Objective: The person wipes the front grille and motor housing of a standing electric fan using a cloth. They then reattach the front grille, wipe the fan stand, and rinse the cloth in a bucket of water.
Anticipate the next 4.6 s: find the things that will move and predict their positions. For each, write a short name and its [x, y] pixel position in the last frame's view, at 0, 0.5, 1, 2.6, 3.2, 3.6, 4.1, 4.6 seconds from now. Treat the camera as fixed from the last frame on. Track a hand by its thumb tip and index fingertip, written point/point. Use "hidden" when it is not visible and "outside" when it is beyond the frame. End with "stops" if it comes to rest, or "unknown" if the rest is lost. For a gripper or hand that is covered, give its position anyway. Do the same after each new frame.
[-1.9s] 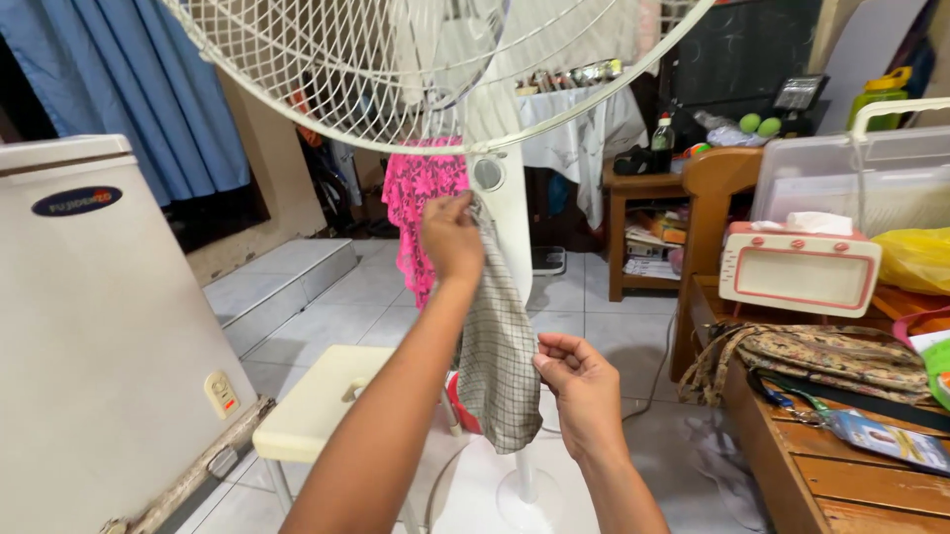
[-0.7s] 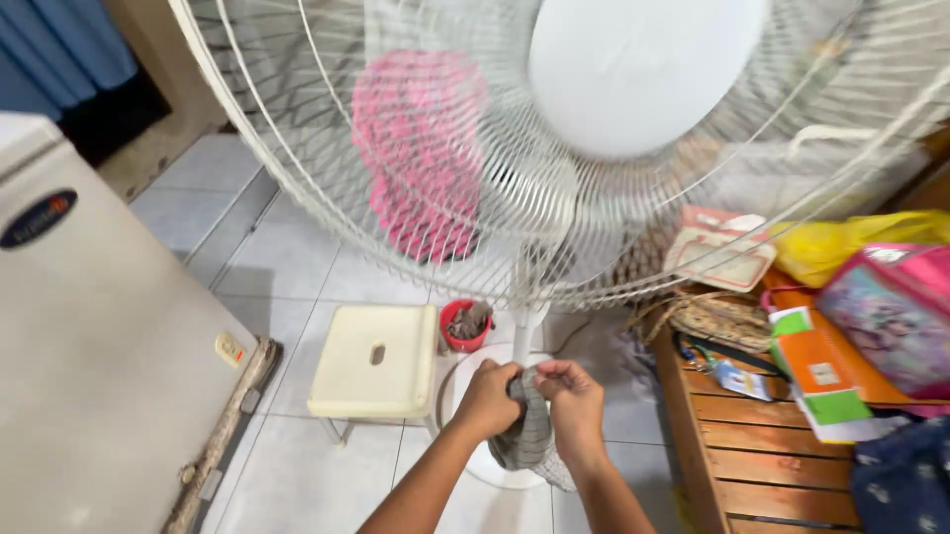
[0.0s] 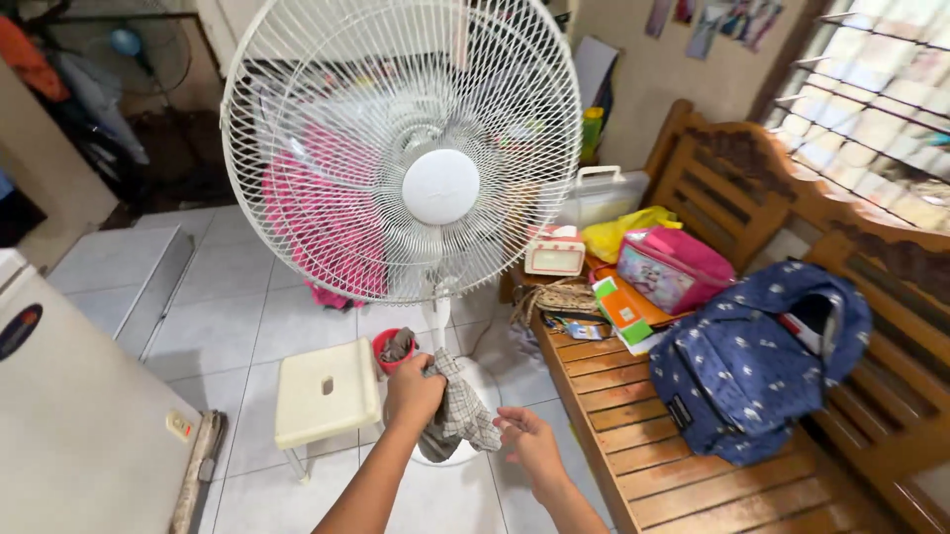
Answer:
grey checkered cloth: [463, 411] [447, 484] outside outside outside outside [303, 485] [301, 483]
black plastic bucket: hidden hidden hidden outside outside outside [378, 532] [373, 519]
beige and blue rags: hidden hidden hidden hidden outside outside [369, 529] [370, 527]
left hand: [440, 377]/[433, 359] [426, 450]/[423, 424] [412, 533]/[416, 508] outside outside outside [300, 496]/[293, 496] [297, 489]/[290, 488]
right hand: [505, 426]/[499, 413] [496, 518]/[492, 498] outside outside outside outside/[481, 533] [406, 469]/[420, 470] [388, 459]/[399, 460]

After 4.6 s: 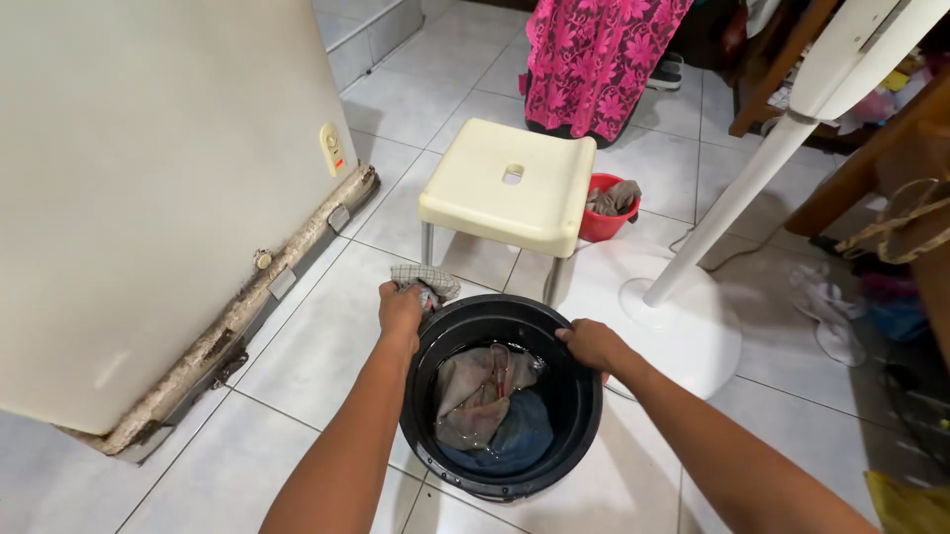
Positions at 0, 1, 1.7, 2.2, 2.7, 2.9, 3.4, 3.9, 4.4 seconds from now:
grey checkered cloth: [426, 283] [438, 289] [492, 378] [483, 377] [487, 375] [497, 380] [469, 365] [478, 381] [500, 396]
beige and blue rags: [491, 406] [513, 403] [582, 386] [570, 379] [548, 396] [536, 420] [533, 419] [520, 451] [520, 451]
left hand: [417, 286]/[409, 281] [417, 246]/[422, 238] [478, 413]/[476, 408] [479, 380]/[479, 365] [488, 345]/[486, 336] [485, 400]/[483, 393] [486, 322]/[485, 312] [480, 328]/[475, 320] [473, 405]/[472, 397]
right hand: [561, 329]/[573, 343] [536, 358]/[520, 349] [592, 355]/[575, 338] [574, 358]/[556, 342] [557, 374]/[537, 360] [545, 403]/[534, 394] [532, 382]/[521, 361] [530, 338]/[525, 336] [530, 437]/[531, 434]

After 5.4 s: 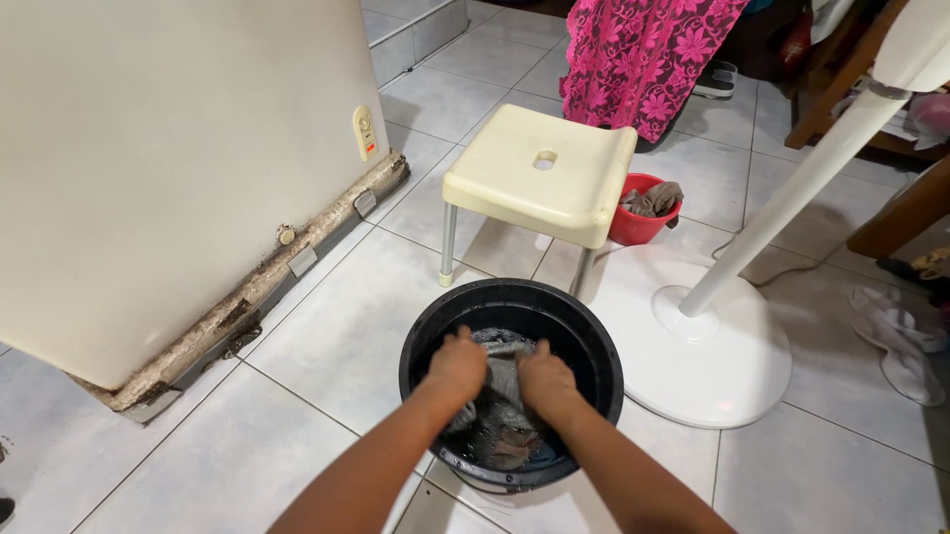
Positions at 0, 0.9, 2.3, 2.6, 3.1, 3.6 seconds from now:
grey checkered cloth: [500, 375] [502, 374] [511, 345] [515, 351] [507, 361] [521, 329]
left hand: [472, 365]/[473, 358] [464, 374]/[467, 369] [515, 318]/[497, 305] [505, 311]/[504, 319] [502, 329]/[510, 334] [508, 288]/[514, 298]
right hand: [533, 376]/[523, 359] [551, 345]/[534, 347] [531, 309]/[513, 318] [528, 326]/[525, 330] [515, 332]/[516, 342] [537, 289]/[537, 297]

